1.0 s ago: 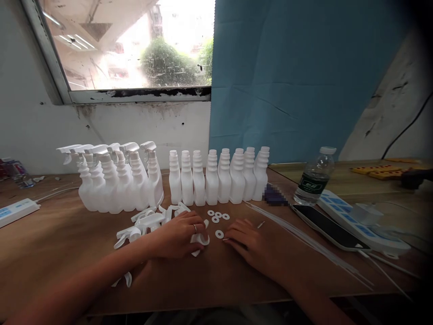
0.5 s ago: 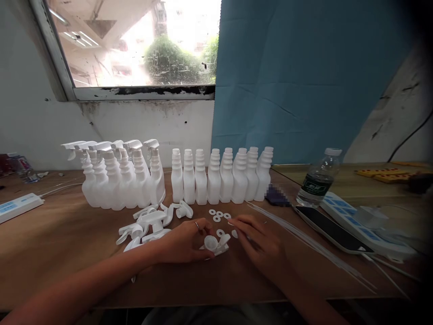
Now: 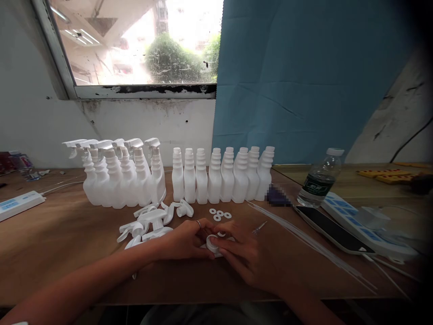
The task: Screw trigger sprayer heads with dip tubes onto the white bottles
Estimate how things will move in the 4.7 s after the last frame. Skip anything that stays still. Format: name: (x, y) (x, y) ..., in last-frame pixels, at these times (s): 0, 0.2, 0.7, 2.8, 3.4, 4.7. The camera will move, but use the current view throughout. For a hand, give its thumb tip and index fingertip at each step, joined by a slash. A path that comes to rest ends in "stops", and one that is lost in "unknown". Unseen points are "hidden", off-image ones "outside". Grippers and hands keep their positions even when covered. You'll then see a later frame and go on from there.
translucent dip tube: hidden hidden hidden hidden (246, 221) (248, 193)

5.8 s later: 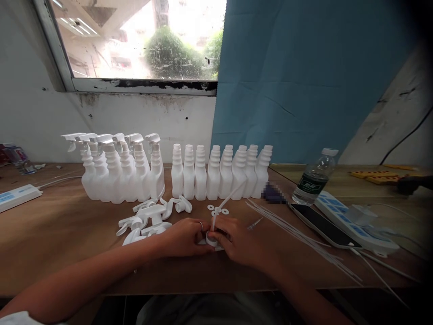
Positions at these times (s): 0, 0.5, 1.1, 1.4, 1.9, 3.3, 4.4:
white trigger sprayer head: (213, 241) (227, 232) (249, 217) (244, 214) (258, 210) (271, 199) (200, 156)
white plastic bottle: (177, 173) (177, 173) (177, 176) (177, 170) (159, 179) (170, 189) (199, 206)
translucent dip tube: (225, 201) (211, 210) (244, 157) (283, 153) (221, 183) (220, 190) hidden
left hand: (214, 252)/(205, 245) (216, 245)/(217, 224) (183, 154)/(174, 142) (182, 148)/(177, 141) (190, 164)/(199, 151) (187, 194)/(206, 180) (195, 184)/(208, 141)
right hand: (211, 233)/(217, 242) (228, 236)/(232, 229) (252, 211)/(251, 204) (250, 216)/(248, 208) (256, 214)/(254, 202) (256, 206)/(274, 185) (202, 170)/(201, 157)

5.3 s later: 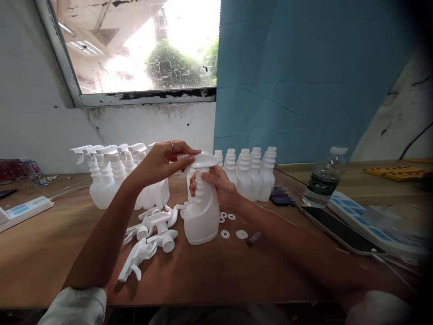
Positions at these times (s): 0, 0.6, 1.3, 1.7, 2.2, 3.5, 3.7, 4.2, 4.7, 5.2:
white trigger sprayer head: (202, 162) (202, 162) (202, 162) (202, 163) (202, 163) (200, 163) (175, 142) (160, 132) (168, 145) (167, 147)
white plastic bottle: (202, 213) (201, 213) (202, 213) (202, 214) (202, 214) (199, 211) (183, 193) (173, 179) stops
left hand: (195, 160)/(200, 157) (195, 161)/(200, 158) (196, 161)/(200, 159) (196, 162)/(199, 159) (198, 163)/(198, 162) (183, 165)/(188, 158) (164, 150)/(166, 141) (156, 137)/(155, 131) (168, 149)/(167, 147) (169, 150)/(168, 147)
right hand: (201, 174)/(195, 168) (199, 174)/(195, 170) (199, 178)/(195, 175) (202, 174)/(198, 176) (193, 175)/(194, 176) (190, 174)/(190, 178) (211, 160)/(206, 153) (242, 184)/(242, 185) (235, 199)/(233, 201) (233, 207)/(231, 210)

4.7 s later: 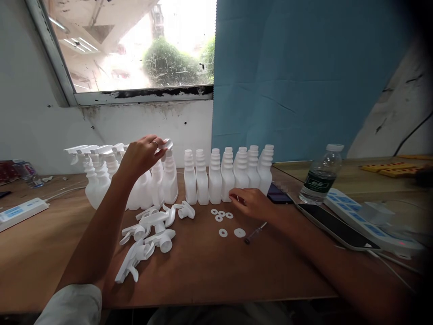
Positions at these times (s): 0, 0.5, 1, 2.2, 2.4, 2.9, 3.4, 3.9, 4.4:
white trigger sprayer head: (186, 210) (186, 210) (186, 210) (207, 230) stops
small white gasket ring: (229, 215) (229, 215) (231, 216) (208, 221) (205, 225) hidden hidden hidden hidden
left hand: (165, 148)/(164, 146) (166, 150)/(164, 146) (189, 195)/(194, 192) (205, 237)/(209, 230) (205, 238)/(209, 224) (205, 238)/(205, 233) (204, 239)/(205, 235) (203, 235)/(206, 223) (204, 237)/(209, 230)
right hand: (233, 197)/(231, 199) (231, 206)/(229, 208) (231, 217)/(228, 217) (216, 224)/(207, 225) (215, 232)/(205, 228) (213, 234)/(210, 234) (214, 231)/(211, 235) (220, 215)/(213, 209) (261, 211)/(263, 210)

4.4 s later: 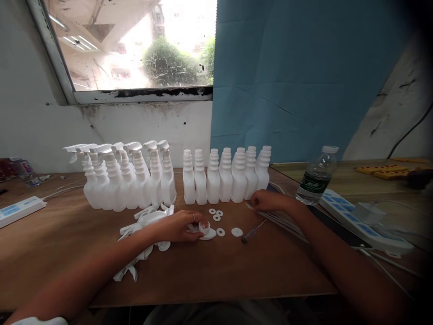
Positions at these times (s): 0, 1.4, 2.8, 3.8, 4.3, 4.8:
white trigger sprayer head: (206, 231) (205, 231) (205, 232) (276, 214) hidden hidden
translucent dip tube: (277, 219) (222, 185) (202, 205) (253, 207) hidden hidden
left hand: (201, 236)/(207, 229) (202, 239)/(208, 226) (205, 241)/(201, 231) (195, 161)/(195, 153) (194, 163)/(186, 146) (193, 157)/(190, 141)
right hand: (258, 211)/(260, 210) (208, 211)/(211, 217) (202, 220)/(209, 223) (251, 220)/(254, 205) unknown

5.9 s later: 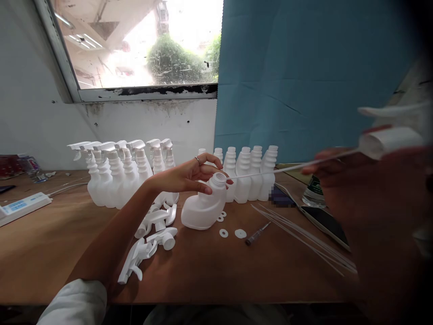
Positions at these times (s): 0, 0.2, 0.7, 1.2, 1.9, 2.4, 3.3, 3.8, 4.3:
white trigger sprayer head: (398, 135) (394, 60) (258, 89) (202, 155) (202, 156) (200, 157) stops
translucent dip tube: (291, 168) (273, 140) (224, 141) hidden hidden hidden hidden hidden hidden
left hand: (213, 193)/(221, 171) (210, 191)/(215, 169) (205, 187)/(219, 175) (194, 171)/(200, 157) (196, 158)/(197, 154) (193, 158)/(189, 157) (192, 161)/(187, 159) stops
right hand: (404, 151)/(356, 150) (344, 96)/(326, 102) (244, 125)/(239, 115) (207, 172)/(205, 169) (208, 169)/(198, 175) (198, 172)/(193, 172) (198, 172)/(194, 177) (197, 171)/(194, 174) (195, 172)/(192, 174)

